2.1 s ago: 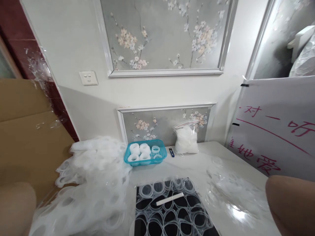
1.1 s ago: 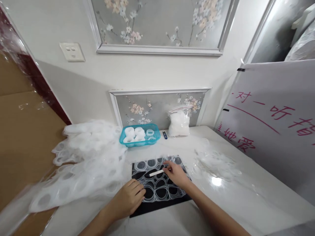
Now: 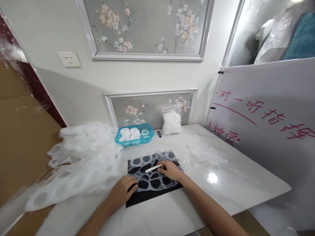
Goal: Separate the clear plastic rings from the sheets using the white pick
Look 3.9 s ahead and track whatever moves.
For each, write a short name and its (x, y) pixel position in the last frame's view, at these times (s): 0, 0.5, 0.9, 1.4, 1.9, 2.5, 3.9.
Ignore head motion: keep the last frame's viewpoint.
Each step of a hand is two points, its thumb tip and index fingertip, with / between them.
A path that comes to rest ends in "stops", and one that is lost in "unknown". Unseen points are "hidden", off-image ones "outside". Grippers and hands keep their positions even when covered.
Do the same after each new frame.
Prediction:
left hand: (137, 186)/(139, 183) (137, 186)/(139, 184) (137, 185)/(139, 184) (137, 186)/(139, 184) (137, 186)/(139, 184) (137, 186)/(139, 184) (125, 184)/(131, 176)

